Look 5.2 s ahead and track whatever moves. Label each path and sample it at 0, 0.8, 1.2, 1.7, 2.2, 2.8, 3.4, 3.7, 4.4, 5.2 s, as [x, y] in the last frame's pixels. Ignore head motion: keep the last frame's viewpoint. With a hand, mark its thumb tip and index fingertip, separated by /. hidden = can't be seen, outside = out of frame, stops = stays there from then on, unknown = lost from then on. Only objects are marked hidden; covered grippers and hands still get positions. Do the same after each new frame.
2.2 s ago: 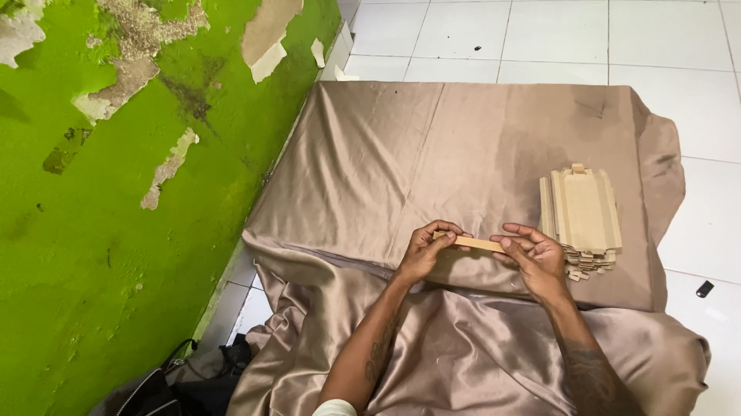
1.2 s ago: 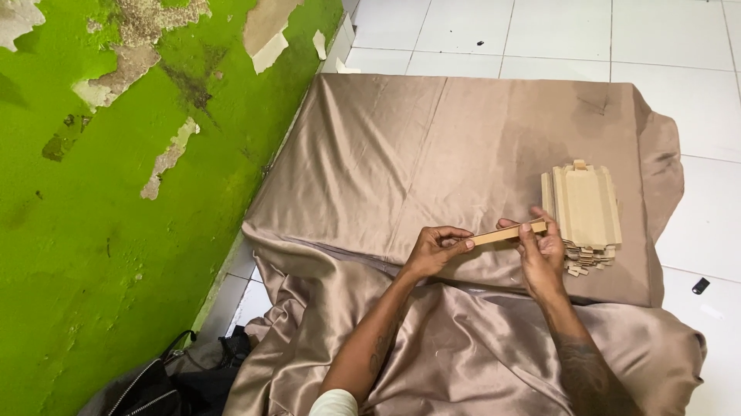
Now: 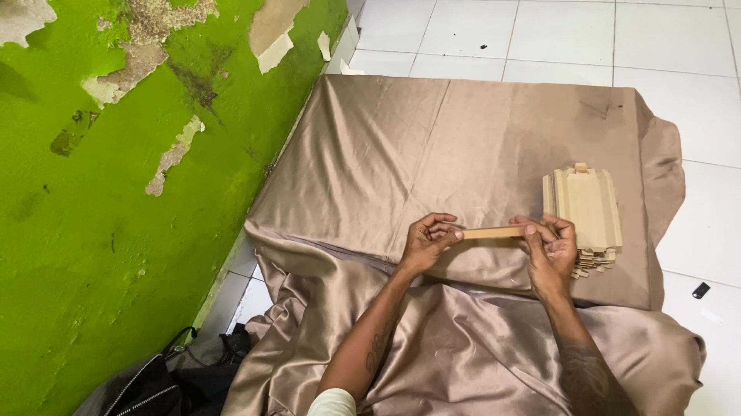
narrow folded brown cardboard box: [496, 232] [360, 177] stops
creased tan cardboard box blank: [587, 209] [587, 209] [591, 208] [553, 192] [466, 225] [476, 227] [478, 234] [472, 236] [476, 242] [481, 223]
left hand: [464, 236]/[456, 217] [376, 193]/[372, 182] [439, 236]/[440, 229] [445, 221]/[447, 215] [438, 213]/[445, 218] [434, 215]/[437, 217] [441, 220]/[449, 216] stops
right hand: [527, 222]/[545, 215] [559, 237]/[585, 229] [577, 237]/[580, 232] [562, 226]/[561, 214] [495, 239]/[499, 228] [510, 231]/[516, 227] [515, 234]/[522, 229] [517, 238]/[515, 233] [512, 242]/[508, 240] [523, 231]/[518, 220]

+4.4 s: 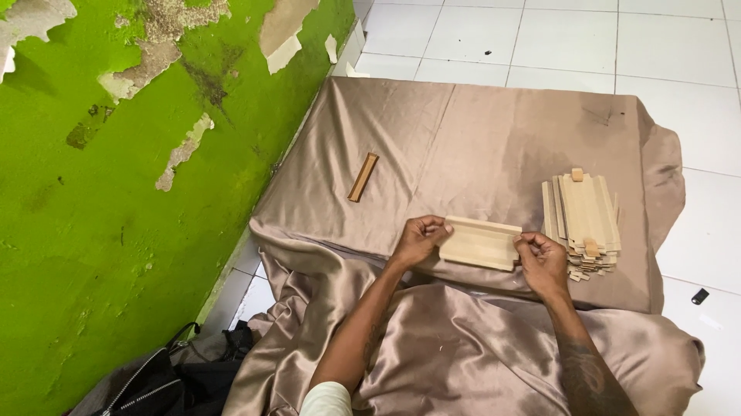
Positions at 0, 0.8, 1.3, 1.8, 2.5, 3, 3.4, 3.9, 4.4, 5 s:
creased tan cardboard box blank: [480, 244] [486, 226] [481, 225] [483, 229] [476, 237] [472, 229] [468, 227] [478, 231] [478, 239] [471, 246]
left hand: [451, 226]/[451, 220] [446, 225]/[451, 220] [437, 223]/[445, 220] [449, 221]/[451, 224] [449, 229]/[446, 221] [438, 222]/[440, 216] [433, 222]/[432, 204] [454, 238]/[449, 219] [457, 241]/[454, 228] [451, 238]/[460, 230]
right hand: [516, 245]/[512, 242] [526, 234]/[522, 223] [525, 244]/[521, 222] [511, 240]/[523, 222] [507, 244]/[511, 221] [498, 256]/[496, 236] [496, 247]/[494, 246] [506, 243]/[512, 232] [502, 244]/[505, 234] [493, 250]/[490, 236]

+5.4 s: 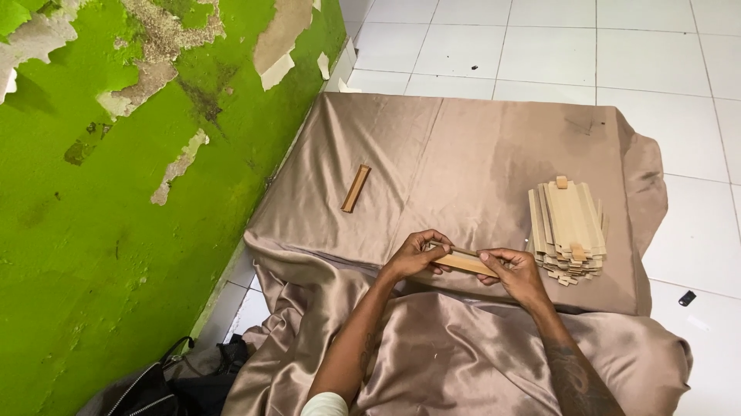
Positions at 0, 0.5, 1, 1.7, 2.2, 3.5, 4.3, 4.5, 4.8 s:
creased tan cardboard box blank: [465, 262] [463, 266] [465, 262] [461, 258] [461, 260] [464, 251] stops
left hand: [450, 250]/[451, 244] [440, 256]/[449, 244] [440, 260]/[445, 245] [443, 245]/[446, 239] [442, 254]/[442, 243] [453, 259]/[452, 256] [455, 264]/[448, 257] [446, 256]/[435, 255] [446, 254]/[452, 246]
right hand: [481, 256]/[478, 250] [482, 263]/[479, 248] [483, 260]/[480, 249] [482, 260]/[479, 248] [489, 251]/[482, 248] [479, 262]/[476, 259] [476, 270]/[470, 265] [487, 270]/[486, 267] [485, 264]/[476, 253]

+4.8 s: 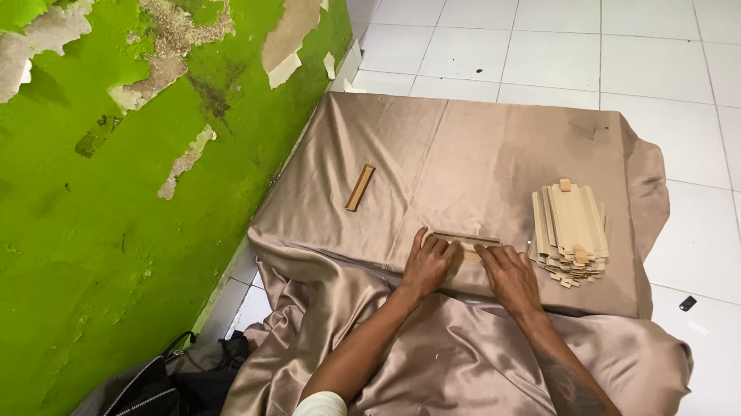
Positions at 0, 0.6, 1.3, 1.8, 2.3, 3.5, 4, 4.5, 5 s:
left hand: [448, 254]/[453, 246] [468, 270]/[449, 255] [453, 261]/[461, 258] [450, 253]/[448, 253] [448, 255]/[447, 250] [461, 260]/[462, 260] [452, 262]/[447, 257] stops
right hand: [486, 265]/[478, 254] [483, 269]/[483, 260] [474, 284]/[464, 263] [481, 266]/[472, 258] [490, 266]/[478, 260] [484, 267]/[474, 261] [485, 272]/[486, 261] [487, 266]/[488, 255] [485, 264]/[483, 260]

